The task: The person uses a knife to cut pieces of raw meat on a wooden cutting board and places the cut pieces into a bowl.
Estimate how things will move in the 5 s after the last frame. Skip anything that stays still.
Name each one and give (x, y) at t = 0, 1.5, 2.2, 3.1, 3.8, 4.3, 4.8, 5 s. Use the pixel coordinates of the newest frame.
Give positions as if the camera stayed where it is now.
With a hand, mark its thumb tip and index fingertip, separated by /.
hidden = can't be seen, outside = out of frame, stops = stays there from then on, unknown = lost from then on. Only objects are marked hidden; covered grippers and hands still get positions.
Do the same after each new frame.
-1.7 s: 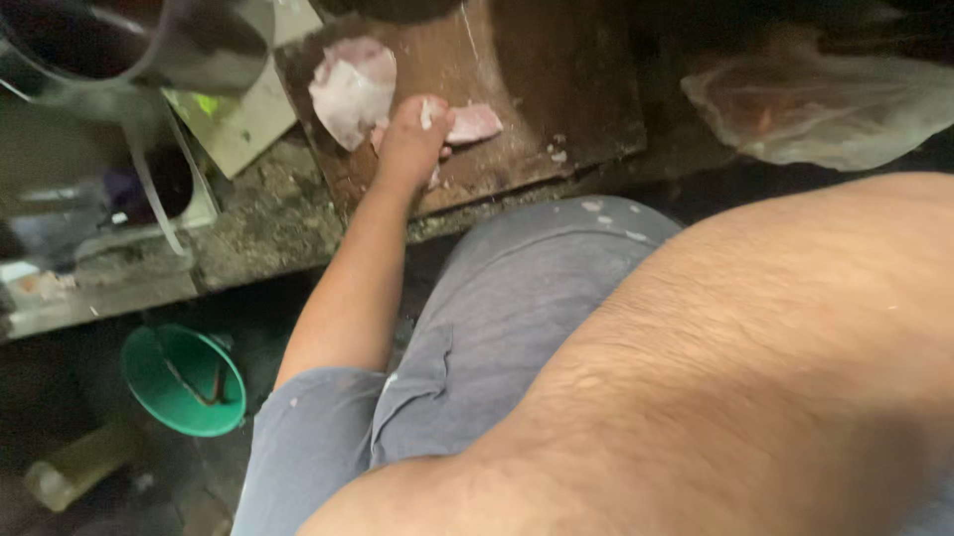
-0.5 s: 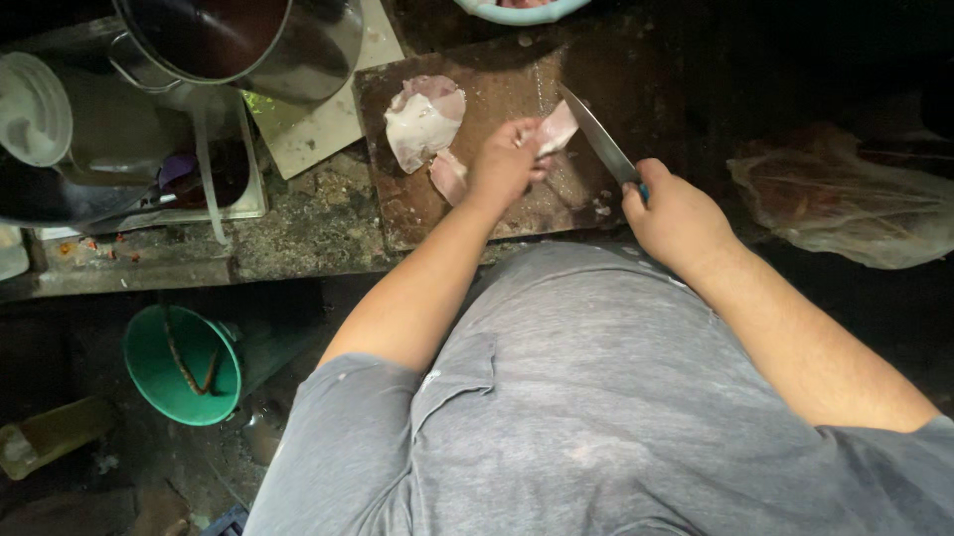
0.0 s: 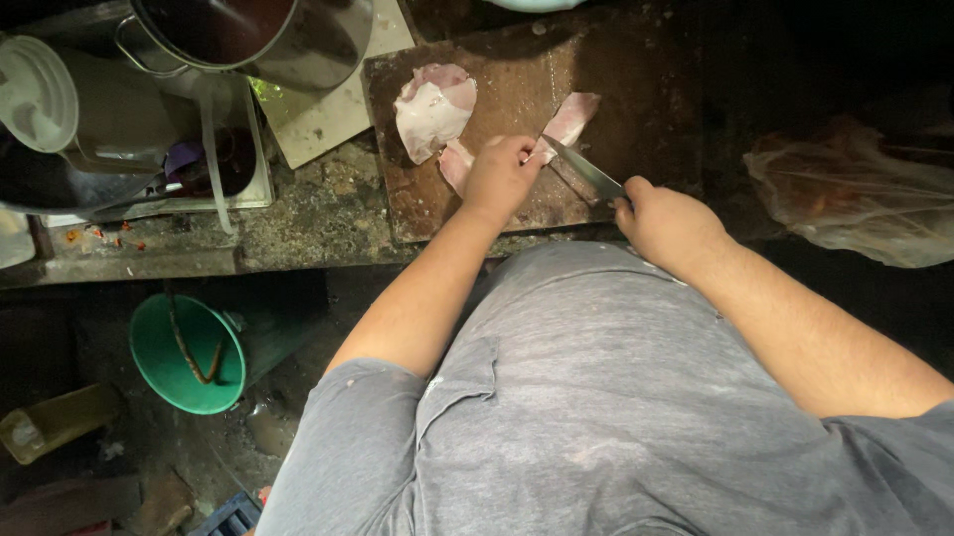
kitchen knife with blue handle: (587, 171) (617, 173) (562, 143) (632, 187) (601, 183) (614, 206) (638, 194) (644, 186)
strip of raw pink meat: (565, 125) (580, 133) (565, 124) (579, 139) stops
left hand: (538, 156)/(532, 149) (551, 150)/(552, 121) (545, 150)/(538, 143) (548, 154)/(551, 141) (555, 161)/(549, 159) (523, 147)/(530, 133) (542, 173)/(548, 151) (538, 156)/(543, 148)
right hand: (620, 204)/(637, 205) (647, 213)/(662, 218) (595, 175)/(602, 176) (657, 225)/(672, 226) (627, 211)/(639, 215) (645, 230)/(658, 232) (665, 227)/(677, 226) (668, 222)/(679, 221)

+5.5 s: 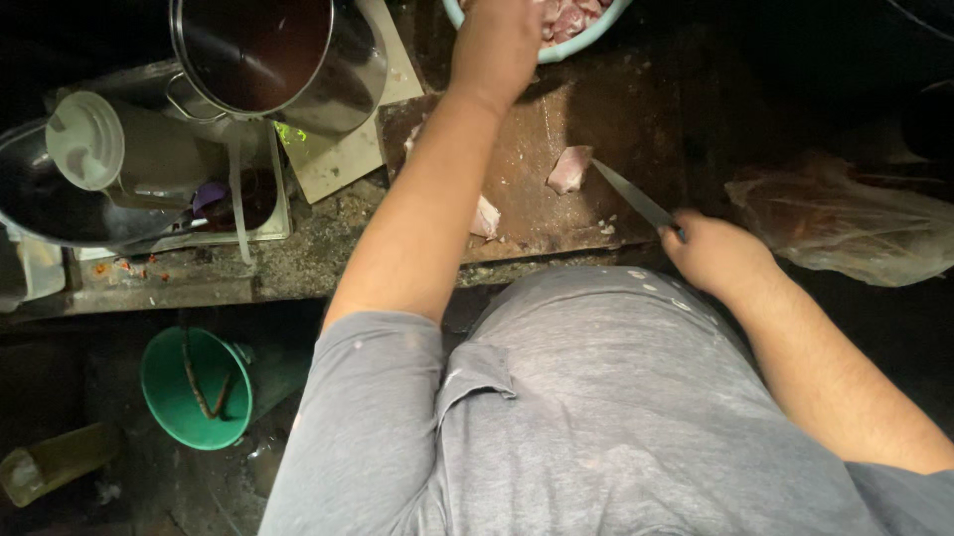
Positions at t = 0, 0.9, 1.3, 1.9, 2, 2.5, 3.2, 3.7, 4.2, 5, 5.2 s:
kitchen knife with blue handle: (639, 201) (639, 197) (587, 196) (580, 188) (578, 184) (550, 167) (625, 202) (593, 202) (594, 206) (622, 213) (614, 197)
left hand: outside (518, 169)/(545, 136) (543, 180)/(539, 162) (546, 181)/(540, 170) (545, 179)/(538, 170) (541, 177)/(534, 167) (542, 172)/(555, 137) (546, 188)/(541, 181) (547, 188)/(542, 183) (559, 187)/(558, 162) (562, 185)/(554, 176)
right hand: (664, 234)/(679, 230) (654, 234)/(666, 206) (621, 240)/(603, 194) (616, 227)/(593, 185) (614, 226)/(591, 185) (581, 197)/(560, 163) (649, 244)/(639, 194) (633, 244)/(610, 201) (624, 240)/(601, 193) (650, 249)/(631, 202) (644, 242)/(629, 194)

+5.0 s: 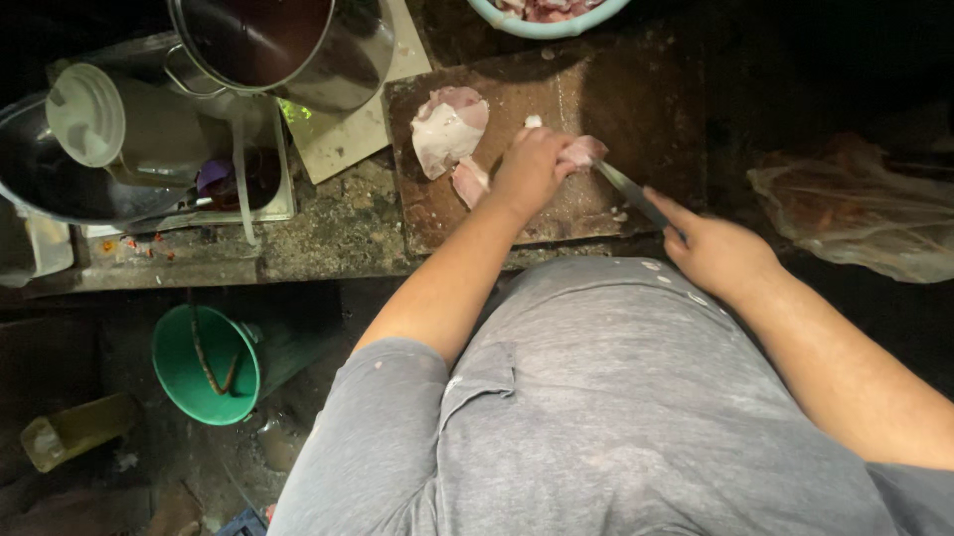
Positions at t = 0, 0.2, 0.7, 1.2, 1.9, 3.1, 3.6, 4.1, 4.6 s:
kitchen knife with blue handle: (635, 197) (628, 180) (604, 186) (619, 211) (630, 188) (632, 209) (645, 194) (608, 184) (588, 170)
left hand: (570, 167)/(570, 141) (573, 165)/(564, 155) (572, 170)/(562, 168) (551, 160)/(552, 146) (565, 163)/(565, 141) (567, 140)/(579, 119) (549, 159)/(555, 140) (574, 164)/(564, 158) (571, 166)/(564, 164)
right hand: (663, 235)/(645, 184) (657, 228)/(643, 176) (640, 229)/(620, 177) (658, 252)/(634, 203) (663, 236)/(647, 182) (670, 250)/(644, 200) (676, 243)/(659, 186) (650, 232)/(626, 179) (618, 209)/(591, 152)

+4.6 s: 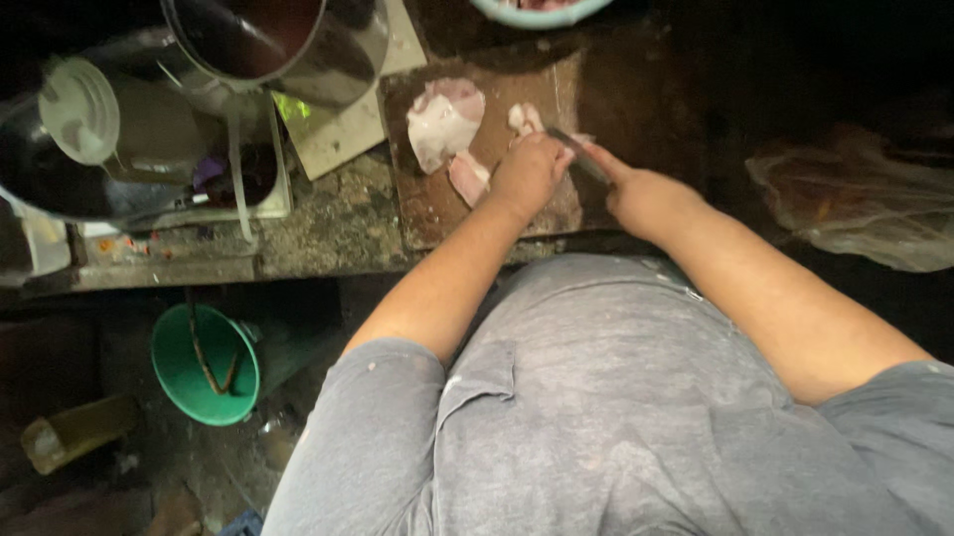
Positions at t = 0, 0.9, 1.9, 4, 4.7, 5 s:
kitchen knife with blue handle: (587, 159) (627, 177) (627, 205) (656, 195) (648, 181) (650, 183)
strip of raw pink meat with fat edge: (468, 177) (468, 177) (468, 177) (468, 177) (483, 187) (483, 189)
left hand: (570, 156)/(563, 153) (580, 155)/(572, 151) (556, 143)/(557, 139) outside (474, 182)/(481, 155) (486, 203)/(481, 166)
right hand: (618, 198)/(590, 141) (661, 228)/(645, 172) (664, 246)/(640, 193) (681, 244)/(670, 185) (675, 229)/(663, 171) (672, 228)/(662, 168)

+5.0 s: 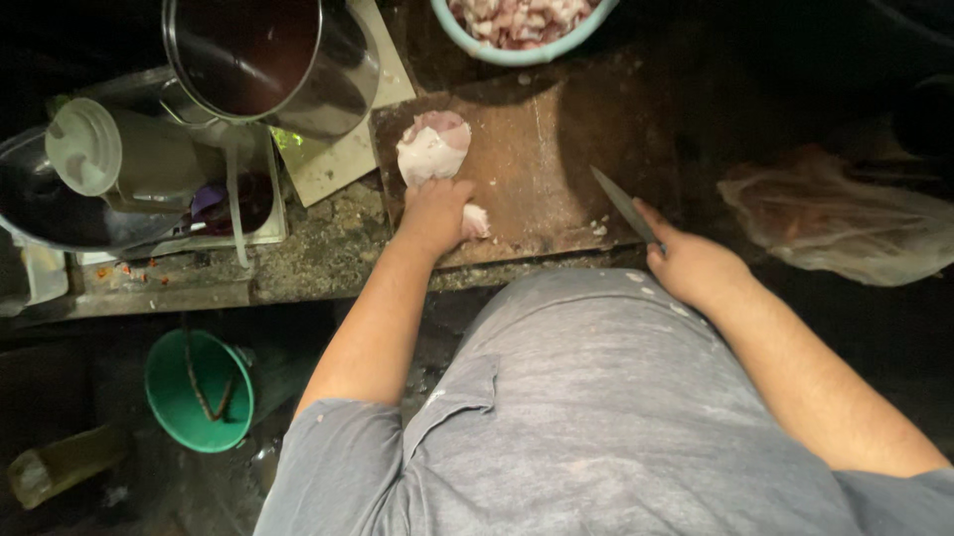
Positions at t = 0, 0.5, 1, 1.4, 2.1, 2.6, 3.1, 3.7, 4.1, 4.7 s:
kitchen knife with blue handle: (628, 208) (627, 210) (625, 208) (589, 205) (565, 195) (541, 173) (536, 165) (605, 236) (616, 222) (606, 209)
strip of raw pink meat with fat edge: (471, 217) (511, 204) (551, 183) (544, 185) (540, 181) (540, 178) (543, 179) (547, 177) (548, 167) (534, 167)
left hand: (474, 230)/(469, 195) (515, 183)/(507, 164) (539, 168)/(534, 154) (530, 196)/(524, 175) (535, 196)/(528, 181) (535, 194)/(529, 182) (537, 195)/(531, 182) (503, 174)/(509, 155) (543, 180)/(529, 166) (524, 185)/(516, 182)
right hand: (650, 250)/(638, 194) (653, 254)/(639, 199) (650, 254)/(638, 201) (615, 245)/(601, 189) (597, 237)/(583, 189) (569, 208)/(551, 161) (575, 213)/(550, 160) (649, 272)/(617, 226) (647, 257)/(629, 208) (636, 252)/(625, 194)

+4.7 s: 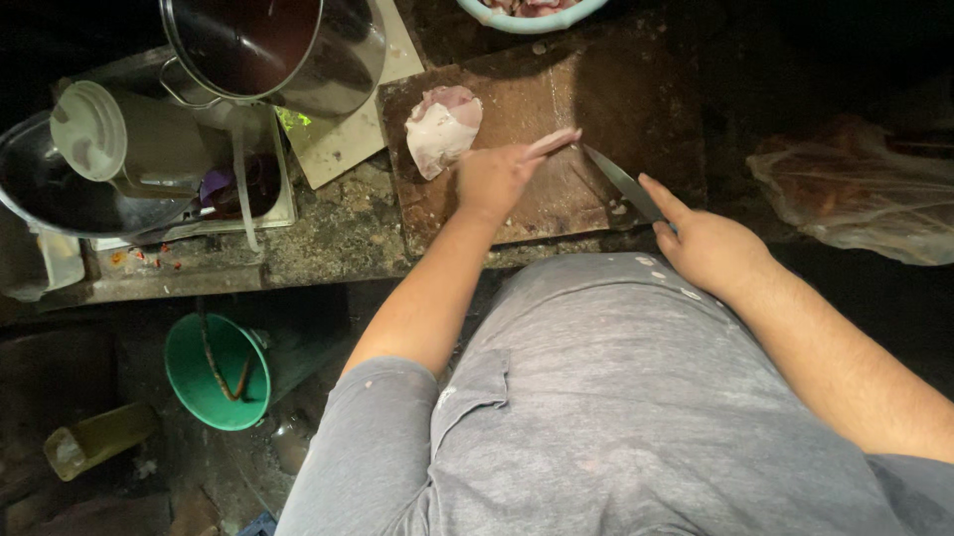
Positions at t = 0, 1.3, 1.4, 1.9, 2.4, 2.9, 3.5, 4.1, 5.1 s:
kitchen knife with blue handle: (628, 186) (568, 161) (572, 165) (610, 175) (593, 164) (609, 204) (605, 165) (600, 156) (629, 162)
strip of raw pink meat with fat edge: (550, 143) (569, 131) (568, 132) (571, 127) (573, 123) (574, 135) (578, 122) (577, 120) (583, 129)
left hand: (539, 162)/(531, 159) (552, 162)/(547, 161) (550, 162)/(542, 161) (562, 148)/(552, 145) (559, 149)/(549, 155) (539, 153)/(536, 124) (566, 148)/(559, 140) (564, 147)/(557, 139) (575, 143)/(571, 127)
right hand: (658, 232)/(648, 170) (596, 191)/(577, 143) (602, 197)/(582, 151) (641, 212)/(624, 163) (617, 195)/(600, 146) (645, 234)/(621, 189) (638, 206)/(621, 156) (628, 195)/(615, 146) (651, 205)/(644, 153)

